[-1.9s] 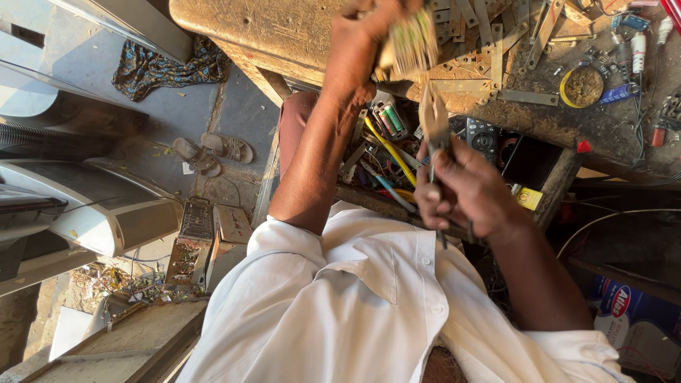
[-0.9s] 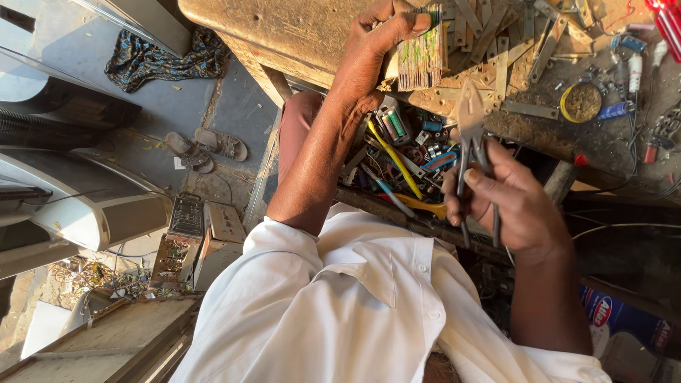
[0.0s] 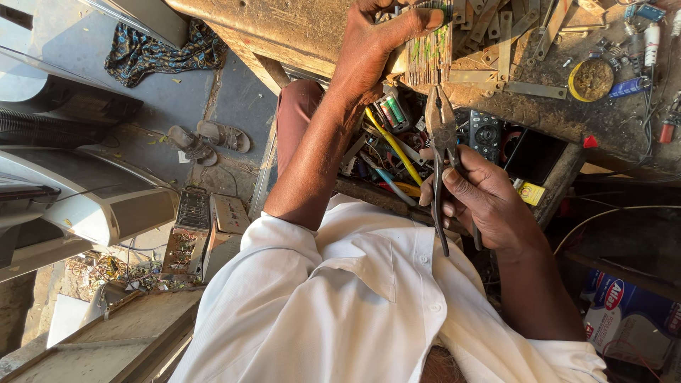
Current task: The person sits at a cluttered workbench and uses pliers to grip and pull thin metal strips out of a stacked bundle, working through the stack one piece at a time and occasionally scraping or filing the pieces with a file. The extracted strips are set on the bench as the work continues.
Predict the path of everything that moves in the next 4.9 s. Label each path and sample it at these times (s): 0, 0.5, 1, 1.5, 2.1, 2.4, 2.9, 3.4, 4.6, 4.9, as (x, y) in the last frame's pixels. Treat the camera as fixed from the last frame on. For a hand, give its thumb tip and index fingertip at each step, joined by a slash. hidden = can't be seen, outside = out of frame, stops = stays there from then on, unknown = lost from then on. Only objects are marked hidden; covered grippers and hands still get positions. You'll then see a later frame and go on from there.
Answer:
metal pliers: (444, 136) (445, 135) (446, 137) (446, 140) (443, 146) (475, 155) (508, 81) (459, 132) (450, 140) (460, 133)
transformer with stacked metal laminations: (428, 47) (427, 46) (427, 47) (428, 54) (427, 58) (347, 3) (409, 16) (429, 35) (431, 53) (432, 50)
thin metal strip: hidden hidden hidden (438, 81) (444, 92) (475, 79) (492, 71) (510, 63) stops
left hand: (424, 26)/(420, 15) (428, 25)/(421, 15) (428, 25)/(422, 14) (435, 35)/(426, 18) (424, 24)/(419, 6) outside outside (420, 11)/(419, 5) (431, 31)/(424, 17) (434, 27)/(430, 10)
right hand: (448, 172)/(427, 155) (449, 170)/(427, 155) (451, 171)/(428, 155) (450, 173)/(428, 159) (447, 171)/(428, 185) (469, 182)/(456, 180) (510, 112)/(488, 95) (466, 181)/(447, 152) (456, 187)/(437, 166) (458, 189)/(448, 163)

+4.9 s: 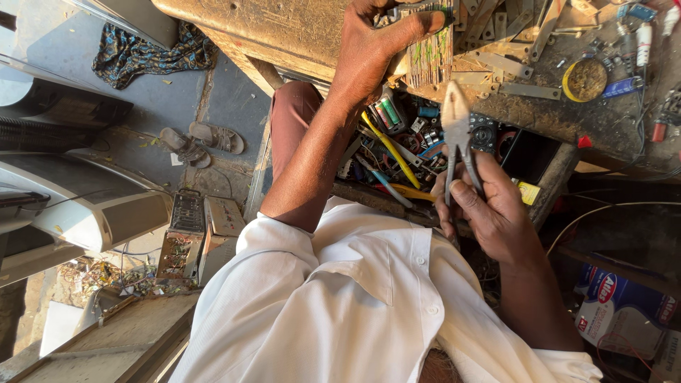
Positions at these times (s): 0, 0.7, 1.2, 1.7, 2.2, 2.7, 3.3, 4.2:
metal pliers: (456, 131) (594, 278) (481, 132) (620, 225) (509, 147) (474, 132) (495, 141) (573, 183)
transformer with stacked metal laminations: (428, 48) (442, 44) (437, 35) (430, 36) (429, 33) (421, 28) (423, 33) (413, 29)
left hand: (429, 25)/(425, 8) (449, 18)/outside (448, 16)/outside (436, 11)/outside (433, 17)/outside (423, 10)/(406, 6) (418, 7)/(411, 0) (404, 2)/outside
right hand: (455, 187)/(445, 161) (531, 211)/(536, 209) (466, 163)/(471, 160) (506, 161)/(517, 161) (487, 158)/(494, 166) (466, 143)/(483, 159) (463, 143)/(487, 148) (505, 149)/(522, 165)

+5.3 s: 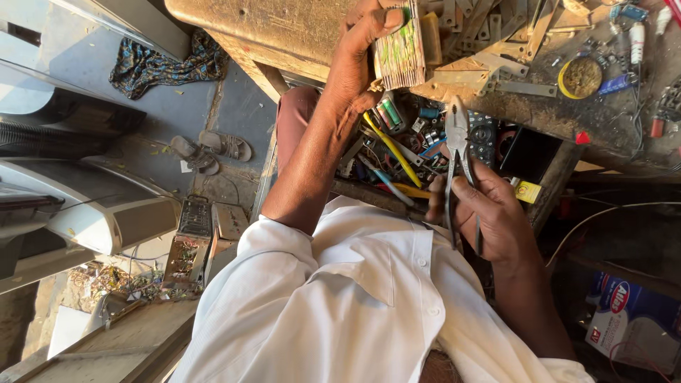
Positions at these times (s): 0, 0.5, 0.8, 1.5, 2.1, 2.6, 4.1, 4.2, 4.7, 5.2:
metal pliers: (458, 140) (459, 139) (467, 128) (499, 60) (555, 39) (487, 106) (494, 149) (601, 256) (490, 140) (458, 142)
transformer with stacked metal laminations: (404, 45) (397, 51) (399, 48) (424, 65) (453, 0) (440, 27) (433, 16) (434, 27) (438, 22) (427, 31)
left hand: (391, 18)/(394, 19) (366, 20)/(417, 6) (361, 18)/(426, 4) (381, 36)/(431, 22) (475, 1)/outside (449, 20)/outside (454, 31)/outside (452, 36)/(433, 16) (457, 30)/outside (409, 7)/outside
right hand: (456, 184)/(445, 156) (452, 183)/(438, 161) (451, 173)/(445, 155) (460, 92)/(465, 79) (451, 56)/(515, 27) (460, 149)/(466, 125) (471, 154)/(489, 159) (513, 167)/(531, 182) (452, 157)/(465, 177) (447, 178)/(435, 155)

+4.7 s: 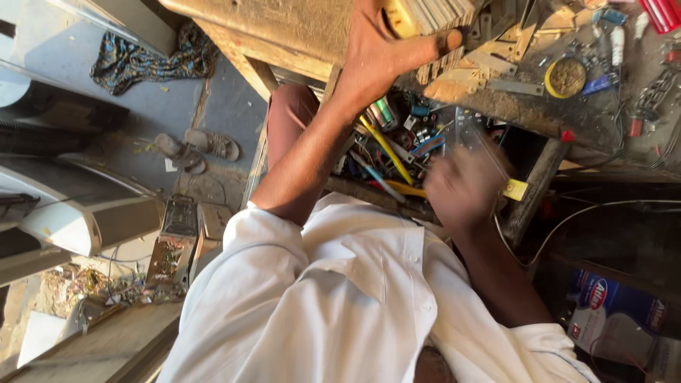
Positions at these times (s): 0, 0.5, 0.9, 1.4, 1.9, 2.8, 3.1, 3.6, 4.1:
metal pliers: (479, 144) (448, 145) (431, 136) (417, 124) (467, 151) (485, 126) (431, 144) (426, 140) (425, 138)
transformer with stacked metal laminations: (431, 28) (419, 36) (413, 36) (413, 39) (359, 8) (417, 45) (415, 51) stops
left hand: (449, 37)/outside (402, 12)/(396, 4) (392, 0)/outside (390, 8)/outside outside (424, 24)/outside (426, 40)/(413, 7) (429, 52)/(412, 15) (430, 52)/(412, 17)
right hand: (442, 159)/(455, 180) (438, 180)/(425, 157) (428, 173)/(414, 153) (416, 155)/(401, 142) (456, 181)/(444, 164) (461, 168)/(455, 142) (435, 183)/(418, 173) (435, 178)/(415, 166) (433, 174)/(413, 167)

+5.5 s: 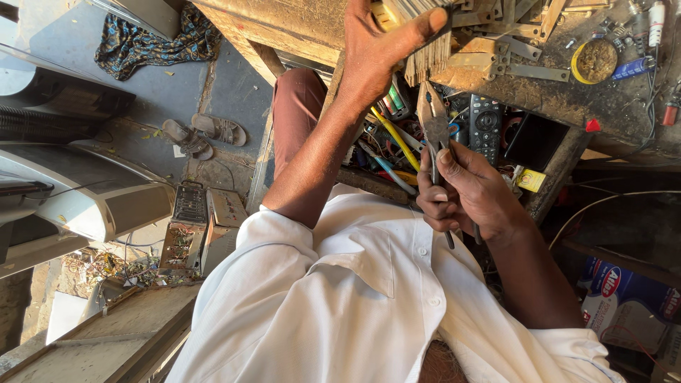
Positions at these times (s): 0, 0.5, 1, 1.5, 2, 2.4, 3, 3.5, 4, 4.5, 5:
metal pliers: (435, 128) (497, 108) (479, 94) (447, 125) (444, 121) (449, 127) (500, 65) (473, 116) (585, 171) (464, 113) (544, 154)
transformer with stacked metal laminations: (424, 38) (418, 19) (413, 0) (434, 32) (435, 35) (427, 23) (414, 22) (429, 24) (437, 33) (443, 22) (433, 33)
thin metal strip: (425, 77) (506, 26) hidden hidden hidden hidden hidden hidden hidden hidden hidden
thin metal strip: hidden hidden hidden hidden (432, 66) (427, 67) outside outside outside hidden hidden
right hand: (445, 150)/(428, 166) (487, 138)/(475, 138) (484, 130)/(457, 111) (450, 163)/(430, 150) (448, 159)/(427, 146) (456, 162)/(437, 163) (496, 103)/(477, 90) (463, 177)/(466, 131) (493, 150)/(542, 128) (479, 139)/(502, 125) (490, 151)/(526, 135)

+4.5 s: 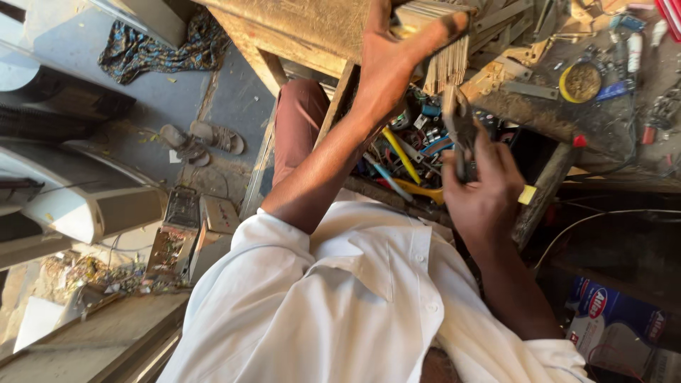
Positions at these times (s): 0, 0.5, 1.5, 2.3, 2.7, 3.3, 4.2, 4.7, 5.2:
metal pliers: (461, 130) (535, 171) (450, 140) (491, 117) (520, 105) (501, 106) (523, 86) (455, 158) (447, 157)
transformer with stacked metal laminations: (442, 47) (432, 56) (434, 61) (413, 56) (423, 66) (439, 92) (457, 54) (446, 62) (449, 74)
left hand: (448, 26)/outside (438, 36)/(418, 1) (418, 20)/(421, 6) (363, 19)/(438, 13) (377, 27)/(439, 24) (401, 46)/(460, 48) (472, 78)/(451, 10) (452, 86)/(443, 49) (448, 106)/(441, 59)
right hand: (474, 155)/(495, 142) (484, 167)/(518, 152) (446, 161)/(468, 157) (470, 155)/(466, 130) (446, 145)/(481, 121) (478, 133)/(475, 113) (461, 124)/(492, 100) (453, 188)/(435, 184) (450, 191)/(432, 185)

